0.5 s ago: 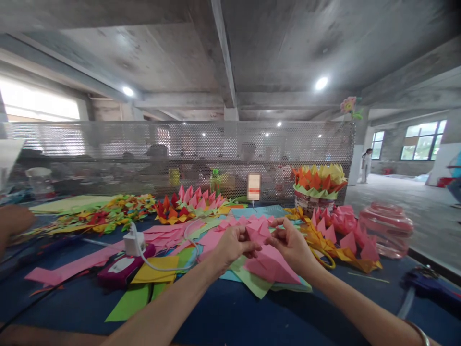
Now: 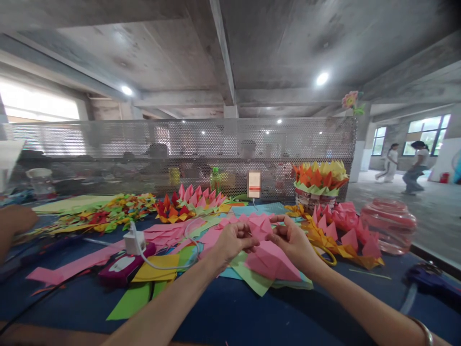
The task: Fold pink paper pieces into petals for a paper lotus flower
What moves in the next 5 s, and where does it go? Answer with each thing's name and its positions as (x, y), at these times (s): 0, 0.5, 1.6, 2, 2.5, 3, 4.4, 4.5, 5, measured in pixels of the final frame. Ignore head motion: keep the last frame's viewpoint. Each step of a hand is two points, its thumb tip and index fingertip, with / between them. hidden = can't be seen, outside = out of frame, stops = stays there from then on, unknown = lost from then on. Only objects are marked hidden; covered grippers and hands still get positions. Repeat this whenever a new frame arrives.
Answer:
pink folded paper petal: (260, 228) (263, 229) (268, 234) stops
left hand: (263, 242)/(255, 237) (258, 234)/(257, 230) (262, 239)/(260, 240) (262, 236)/(264, 240) (259, 233)/(265, 240) (260, 236)/(265, 240) (262, 235)/(261, 241) stops
right hand: (268, 233)/(271, 222) (269, 233)/(274, 216) (265, 236)/(265, 232) (268, 236)/(268, 237) (270, 237)/(266, 238) (271, 241)/(262, 241) (268, 248)/(259, 245) (267, 248)/(259, 244) (268, 230)/(264, 238)

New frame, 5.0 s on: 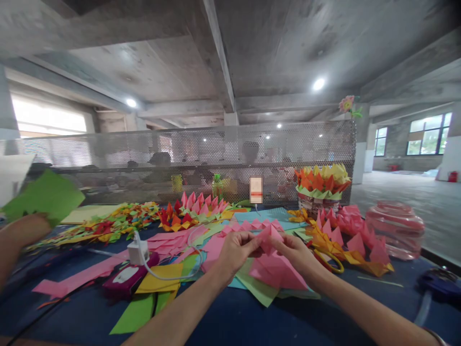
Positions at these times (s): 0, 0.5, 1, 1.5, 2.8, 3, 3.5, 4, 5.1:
right hand: (272, 237)/(268, 244) (268, 244)/(268, 254) (269, 246)/(271, 255) (269, 246)/(272, 256) (267, 246)/(271, 254) (267, 248)/(269, 254) (265, 248)/(264, 252) (271, 238)/(270, 244) (271, 241)/(264, 234)

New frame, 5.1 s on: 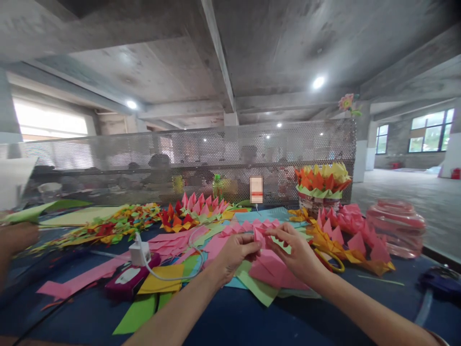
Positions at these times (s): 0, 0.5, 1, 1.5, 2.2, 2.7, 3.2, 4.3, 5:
right hand: (271, 241)/(264, 234) (272, 244)/(272, 246) (270, 243)/(270, 244) stops

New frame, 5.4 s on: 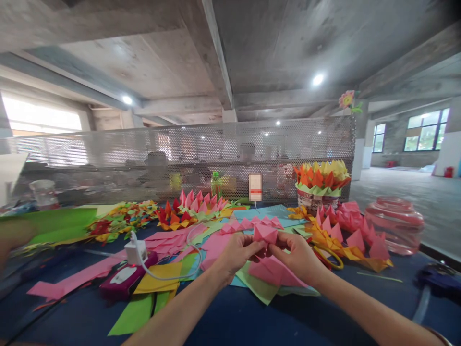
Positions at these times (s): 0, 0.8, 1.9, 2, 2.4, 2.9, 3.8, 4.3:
left hand: (267, 241)/(269, 250) (268, 242)/(267, 251) (270, 242)/(268, 256) (269, 243)/(266, 253) (264, 241)/(258, 248) (263, 237)/(260, 246) stops
right hand: (269, 245)/(265, 248) (266, 247)/(262, 249) (266, 246)/(264, 250) (266, 246)/(265, 250) (267, 243)/(268, 251) (267, 242)/(270, 248) (271, 237)/(271, 246) (271, 239)/(274, 225)

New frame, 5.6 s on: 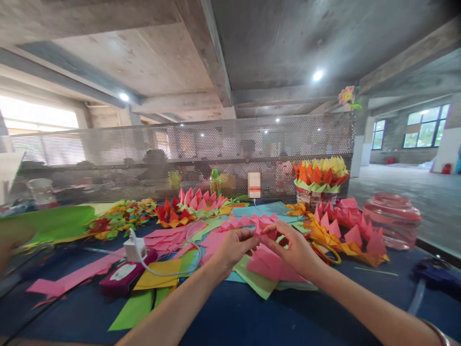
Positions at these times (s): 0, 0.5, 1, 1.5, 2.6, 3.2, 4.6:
right hand: (267, 237)/(264, 235) (266, 239)/(263, 237) (267, 239)/(262, 238) (269, 241)/(261, 241) (272, 241)/(261, 240) (270, 243)/(260, 239) (266, 238)/(268, 251)

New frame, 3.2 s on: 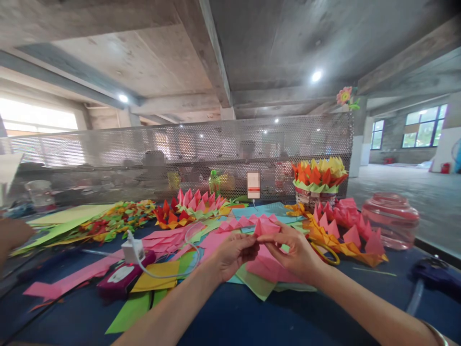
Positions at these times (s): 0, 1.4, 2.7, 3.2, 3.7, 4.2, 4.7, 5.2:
left hand: (259, 237)/(259, 243) (263, 235)/(261, 247) (263, 242)/(260, 249) (260, 239)/(257, 248) (258, 236)/(253, 244) (253, 227)/(255, 236) (260, 239)/(257, 241) (261, 242)/(258, 242)
right hand: (268, 244)/(258, 240) (264, 239)/(266, 252) (262, 244)/(273, 252) (263, 244)/(276, 252) (264, 243)/(270, 251) (268, 235)/(269, 238) (270, 234)/(272, 217) (269, 239)/(262, 239)

